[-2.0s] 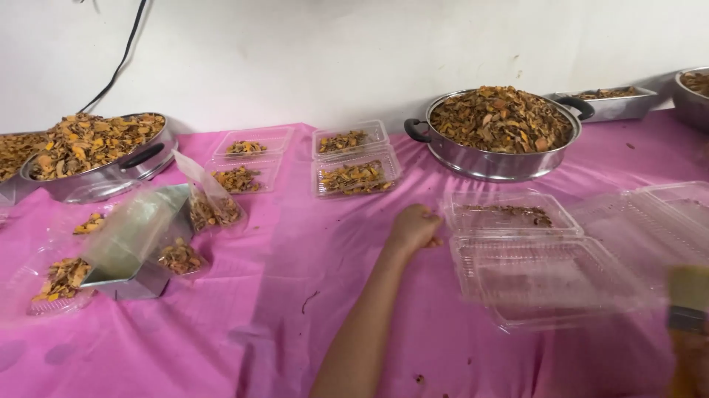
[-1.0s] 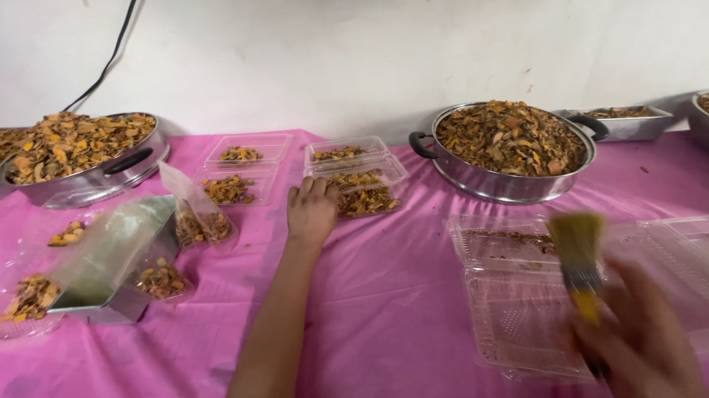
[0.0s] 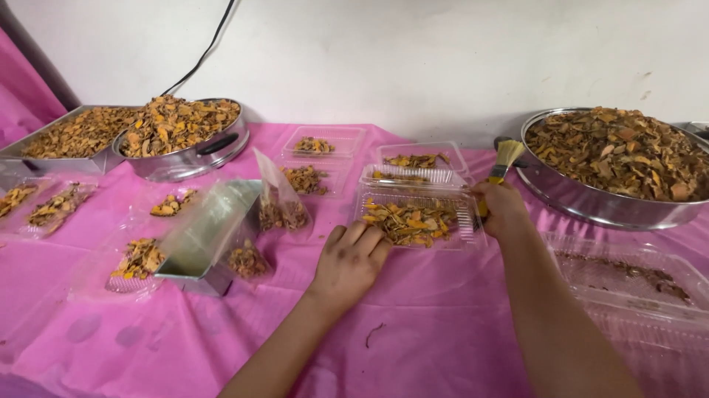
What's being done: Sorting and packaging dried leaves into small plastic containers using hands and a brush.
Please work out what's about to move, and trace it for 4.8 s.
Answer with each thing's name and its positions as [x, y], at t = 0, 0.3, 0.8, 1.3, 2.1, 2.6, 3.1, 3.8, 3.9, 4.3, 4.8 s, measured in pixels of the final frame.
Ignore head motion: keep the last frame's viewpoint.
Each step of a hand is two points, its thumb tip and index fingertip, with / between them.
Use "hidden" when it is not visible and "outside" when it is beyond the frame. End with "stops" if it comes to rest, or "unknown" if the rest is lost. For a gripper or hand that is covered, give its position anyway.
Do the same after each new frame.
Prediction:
yellow-handled paintbrush: [495, 180] [499, 202] [499, 216] [475, 251] [535, 247] [530, 266] [545, 258] [532, 282] [573, 313] [490, 322] [509, 332]
clear clamshell container of dried leaves: [414, 203] [420, 251] [440, 312] [446, 297] [449, 295] [449, 295] [463, 296] [470, 299] [470, 302] [467, 293] [465, 293]
left hand: [386, 242]/[387, 246] [388, 308]/[387, 320] [414, 390]/[411, 391] [449, 298]/[442, 289] [463, 316]/[465, 307] [445, 279]/[446, 266] [410, 261]/[396, 241] [440, 311]/[439, 304] [436, 295]/[431, 287] [421, 279]/[416, 259] [419, 278]/[415, 270]
right hand: [469, 189]/[476, 185] [476, 215]/[480, 208] [510, 217]/[488, 243] [501, 273]/[490, 247] [489, 293]/[533, 241] [512, 269]/[520, 263] [531, 263]/[538, 252] [518, 267]/[520, 276] [563, 276]/[559, 304] [478, 315]/[483, 318] [493, 321]/[498, 331]

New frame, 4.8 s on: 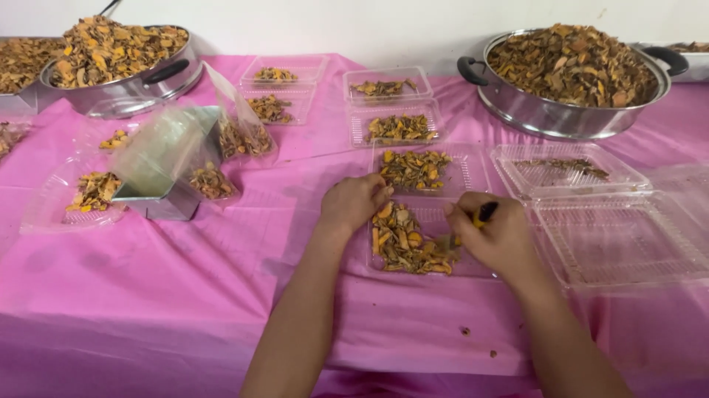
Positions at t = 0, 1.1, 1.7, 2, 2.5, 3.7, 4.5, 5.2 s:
yellow-handled paintbrush: [470, 227] [453, 226] [453, 213] [437, 225] [444, 222] [458, 235] [517, 204] [516, 217]
left hand: [389, 194]/[384, 189] [385, 192]/[380, 191] [381, 187]/[380, 188] [382, 187]/[382, 185] [384, 188]/[384, 186] [378, 189]/[374, 186] [409, 210]/[413, 199] [430, 189]/[430, 187]
right hand: [456, 219]/[460, 227] [435, 221]/[439, 220] [438, 213]/[439, 212] [419, 224]/[421, 219] [427, 221]/[427, 219] [449, 223]/[450, 229] [523, 174]/[530, 202] [530, 187]/[522, 211]

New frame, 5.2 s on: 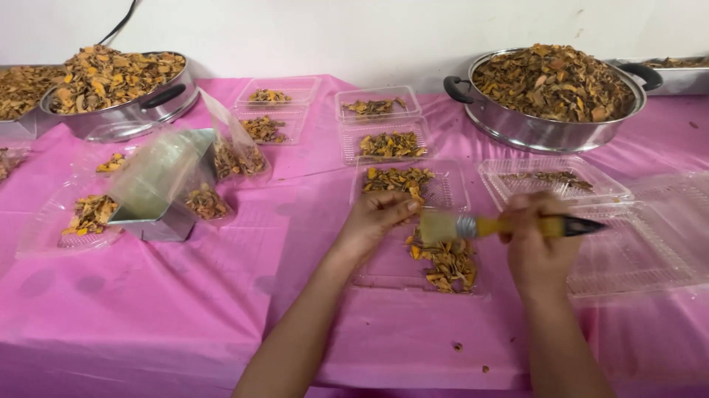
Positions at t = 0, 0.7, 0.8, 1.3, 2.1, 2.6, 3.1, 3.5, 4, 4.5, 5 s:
yellow-handled paintbrush: [504, 227] [473, 234] [477, 235] [502, 217] [502, 242] [511, 258] [513, 274] [487, 275] [531, 272] [528, 286] [525, 287]
left hand: [421, 202]/[422, 199] [407, 193]/[416, 187] [399, 207]/[406, 201] [412, 254]/[404, 248] [418, 222]/[425, 225] [392, 208]/[392, 215] [412, 257]/[398, 251] [420, 227]/[413, 241] [416, 223]/[431, 217] [356, 230]/[365, 223] [368, 229]/[369, 230]
right hand: [516, 198]/[510, 221] [471, 211]/[474, 228] [474, 212]/[477, 224] [510, 187]/[504, 212] [495, 235]/[501, 248] [520, 239]/[514, 259] [528, 261]/[522, 276] [497, 268]/[496, 280] [542, 273]/[534, 280] stops

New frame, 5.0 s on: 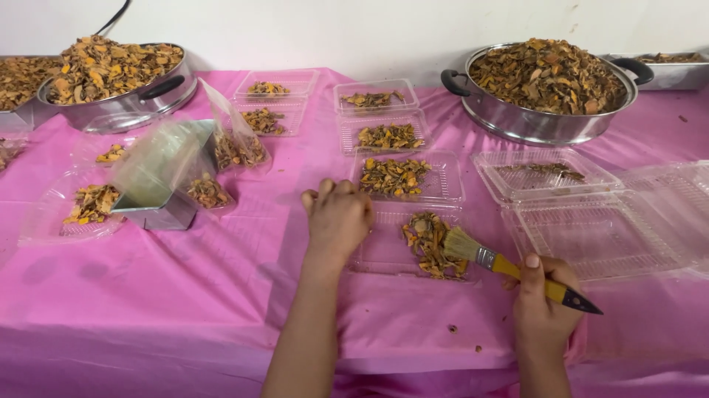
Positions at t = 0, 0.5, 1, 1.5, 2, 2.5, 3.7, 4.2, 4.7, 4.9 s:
yellow-handled paintbrush: [515, 271] [516, 272] [513, 272] [508, 274] [514, 270] [509, 273] [508, 260] [506, 262] [497, 262] [466, 268]
left hand: [364, 217]/[365, 218] [366, 230]/[348, 227] [402, 236]/[390, 241] [424, 221]/[429, 218] [377, 226]/[376, 223] [400, 241]/[391, 249] [384, 220]/[378, 221] [419, 219]/[418, 223] [412, 206]/[416, 196] [402, 199]/[406, 189]
right hand: [532, 256]/[523, 269] [532, 255]/[521, 270] [530, 256]/[520, 271] [523, 259]/[512, 269] [531, 255]/[522, 266] [521, 259]/[514, 270] [522, 251]/[517, 262] [510, 258]/[500, 266] [498, 255]/[493, 261] [467, 256]/[466, 264]

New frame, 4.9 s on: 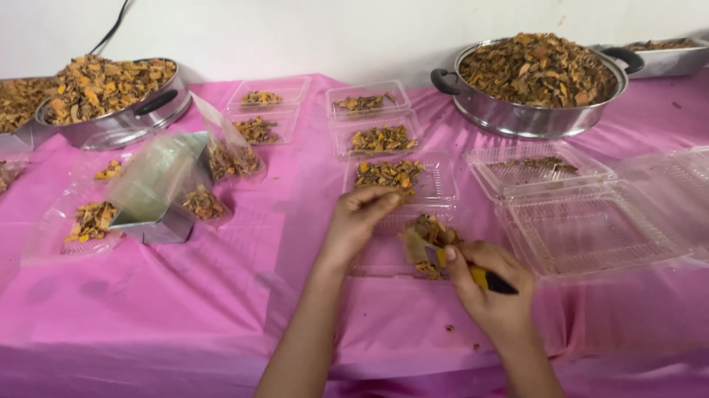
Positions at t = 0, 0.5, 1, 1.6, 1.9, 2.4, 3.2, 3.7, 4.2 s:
yellow-handled paintbrush: [460, 265] [507, 272] [506, 275] [507, 276] [508, 260] [499, 259] [509, 271] stops
left hand: [395, 200]/[399, 190] [383, 220]/[377, 225] [407, 242]/[399, 237] [403, 233]/[404, 233] [415, 225]/[418, 214] [388, 208]/[387, 197] [427, 276]/[415, 263] [425, 260]/[424, 267] [428, 290]/[424, 273]
right hand: [460, 253]/[460, 261] [518, 261]/[514, 274] [517, 263]/[512, 273] [517, 263]/[513, 276] [509, 258]/[501, 266] [496, 251]/[494, 260] [520, 268]/[514, 270] stops

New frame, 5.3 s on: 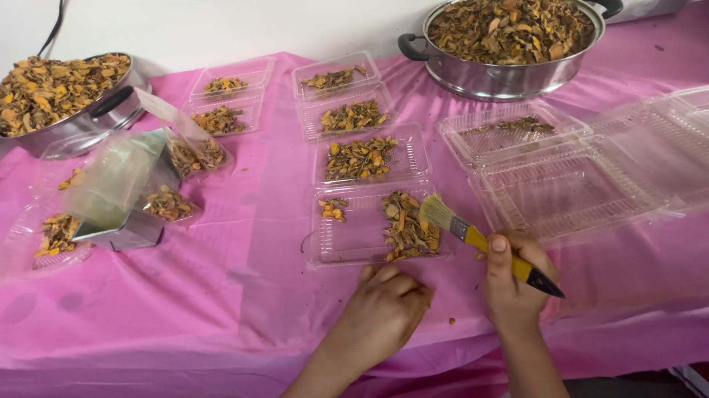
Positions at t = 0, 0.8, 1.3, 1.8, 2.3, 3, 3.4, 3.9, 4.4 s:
yellow-handled paintbrush: [486, 245] [479, 233] [491, 251] [499, 254] [500, 256] [476, 221] [452, 232] [464, 245] [487, 247]
left hand: [429, 304]/[426, 303] [393, 168]/[405, 166] [316, 200]/[333, 198] [373, 200]/[366, 204] [378, 213]/[379, 219] [384, 189]/[391, 196] [395, 198]/[410, 182] [402, 199]/[415, 194] [360, 204]/[354, 204]
right hand: [496, 242]/[491, 244] [482, 230]/[471, 237] [504, 241]/[493, 249] [511, 244]/[500, 251] [514, 246]/[502, 255] [473, 220]/[473, 230] [458, 225]/[451, 230] [461, 240]/[462, 260] [502, 235]/[496, 245]

